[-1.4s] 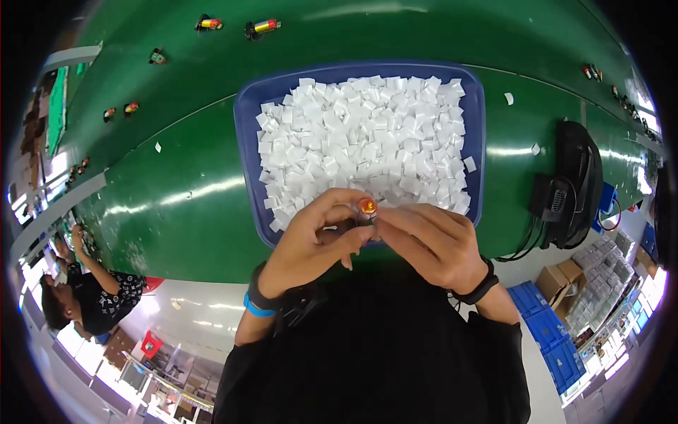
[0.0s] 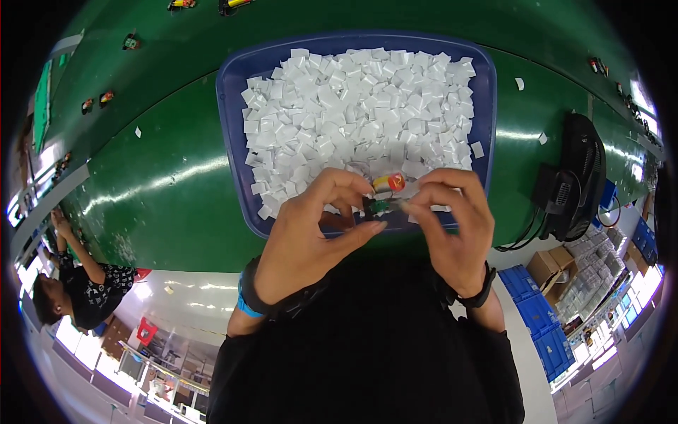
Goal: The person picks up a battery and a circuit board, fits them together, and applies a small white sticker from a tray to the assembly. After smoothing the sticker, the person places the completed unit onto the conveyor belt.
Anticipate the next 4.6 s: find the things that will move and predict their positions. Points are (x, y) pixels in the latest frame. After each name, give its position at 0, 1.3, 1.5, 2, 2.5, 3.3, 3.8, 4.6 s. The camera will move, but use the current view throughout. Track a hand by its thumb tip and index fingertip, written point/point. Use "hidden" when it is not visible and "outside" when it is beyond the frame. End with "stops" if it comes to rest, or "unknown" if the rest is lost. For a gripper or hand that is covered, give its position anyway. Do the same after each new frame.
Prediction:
battery and circuit board assembly: (383, 191) (368, 242) (364, 246) (363, 242) (365, 233) (358, 216) (358, 211) (367, 184)
left hand: (374, 229)/(364, 191) (353, 234)/(369, 221) (352, 231)/(375, 225) (355, 236)/(372, 216) (353, 246)/(370, 215) (356, 240)/(360, 196) (363, 230)/(358, 181) (368, 203)/(371, 167)
right hand: (408, 208)/(417, 196) (386, 257)/(389, 238) (385, 262)/(386, 247) (386, 257)/(383, 248) (399, 247)/(388, 234) (382, 242)/(405, 216) (374, 231)/(389, 205) (393, 199)/(397, 177)

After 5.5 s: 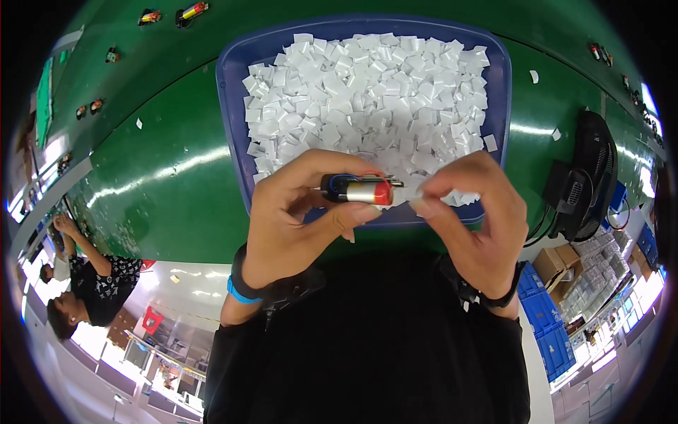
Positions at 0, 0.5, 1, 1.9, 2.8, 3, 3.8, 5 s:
battery and circuit board assembly: (360, 190) (358, 207) outside outside stops
left hand: (374, 212)/(371, 171) (371, 225)/(369, 188) outside (244, 97)/(270, 78) (175, 129)/(182, 125) (189, 130)/(195, 122) (360, 93)/(353, 70) (370, 111)/(370, 61)
right hand: (412, 202)/(428, 191) (378, 228)/(396, 214) (387, 209)/(391, 195) (391, 162)/(427, 95) (379, 121)/(364, 96) (382, 120)/(368, 102) (387, 125)/(375, 67) (426, 96)/(393, 78)

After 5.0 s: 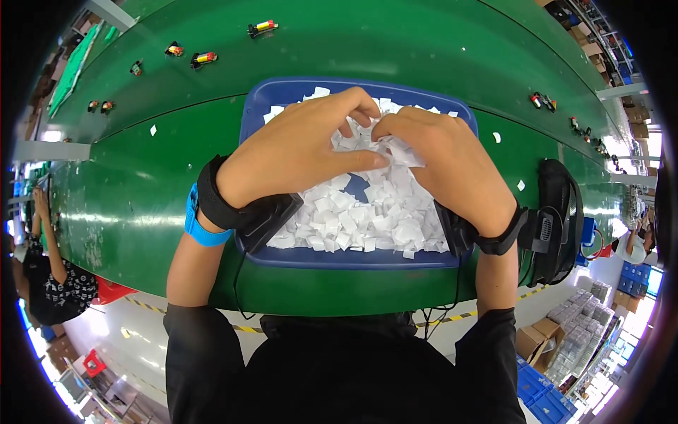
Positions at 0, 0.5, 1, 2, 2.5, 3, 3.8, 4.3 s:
left hand: (369, 160)/(373, 121) (361, 160)/(364, 131) (359, 148)/(352, 129) (398, 227)/(404, 173) (387, 213)/(397, 180) (395, 183)/(376, 157) (396, 135)/(378, 135) (398, 130)/(379, 139)
right hand: (413, 156)/(389, 136) (403, 159)/(373, 138) (389, 159)/(377, 136) (423, 154)/(419, 125) (422, 159)/(419, 137) (415, 155)/(420, 146) (427, 141)/(438, 127) (433, 138)/(444, 132)

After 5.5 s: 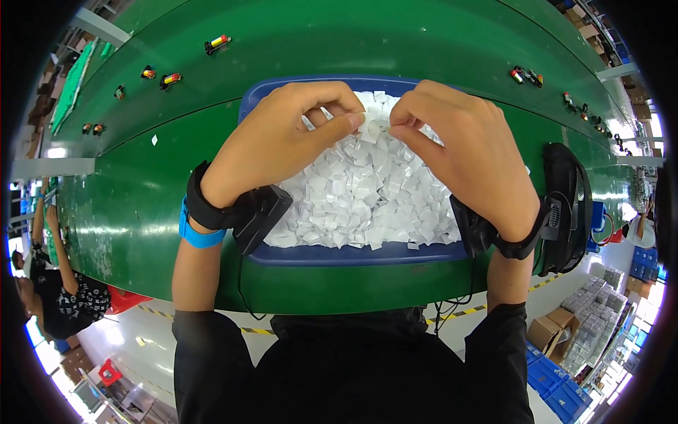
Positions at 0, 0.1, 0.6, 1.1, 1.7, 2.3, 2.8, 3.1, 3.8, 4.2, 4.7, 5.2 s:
small white sticker paper: (375, 123) (375, 124) (380, 121) (394, 124) (404, 126) (410, 128) (415, 127) hidden hidden hidden hidden hidden
left hand: (360, 122)/(355, 127) (361, 120)/(355, 127) (366, 118)/(358, 127) (381, 118)/(375, 123) (395, 138)/(388, 136) (405, 137)/(395, 137) (399, 129)/(393, 125) (396, 138)/(388, 135) (394, 192)/(385, 165) (389, 194)/(380, 169) (398, 180)/(389, 162) (395, 160)/(378, 152)
right hand: (404, 127)/(412, 121) (405, 126)/(412, 121) (416, 127)/(421, 121) (413, 133)/(421, 126) (424, 132)/(433, 127) (432, 133)/(440, 129) (435, 131)/(444, 127) (425, 158)/(429, 152) (433, 152)/(435, 139) (431, 158)/(434, 143) (440, 155)/(444, 145) (421, 175)/(430, 170)

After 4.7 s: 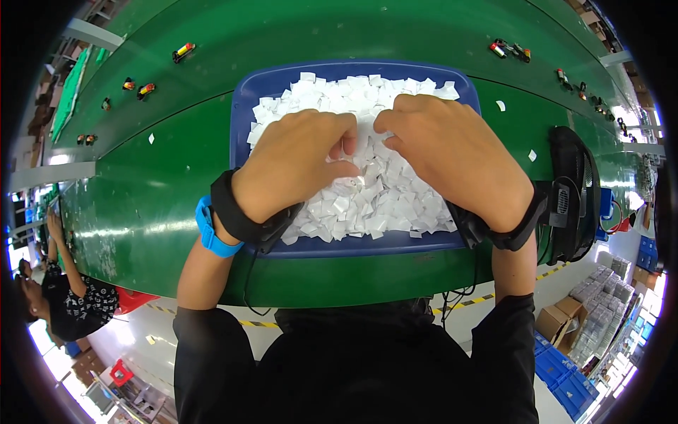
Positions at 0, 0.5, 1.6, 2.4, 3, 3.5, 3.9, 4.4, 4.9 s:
left hand: (351, 171)/(338, 153) (342, 151)/(324, 144) (342, 166)/(331, 149) (357, 186)/(347, 168) (367, 187)/(355, 171) (370, 186)/(360, 177) (369, 184)/(359, 176) (369, 180)/(358, 168) (368, 181)/(358, 168)
right hand: (393, 141)/(397, 130) (377, 165)/(387, 159) (371, 165)/(380, 158) (389, 172)/(399, 167) (397, 171)/(404, 167) (400, 170)/(408, 166) (403, 171)/(410, 164) stops

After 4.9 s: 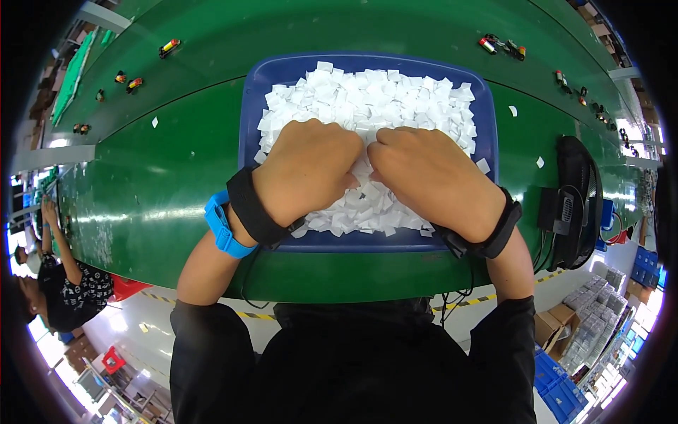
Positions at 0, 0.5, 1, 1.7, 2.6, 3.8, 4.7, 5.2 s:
left hand: (345, 181)/(335, 167) (347, 181)/(338, 169) (349, 177)/(338, 165) (336, 147)/(313, 137) (368, 117)/(355, 119) (370, 109)/(358, 111) (391, 124)/(378, 117) (383, 137)/(378, 128)
right hand: (384, 172)/(394, 166) (386, 172)/(393, 166) (388, 167)/(395, 162) (395, 125)/(406, 118) (407, 125)/(416, 115) unknown

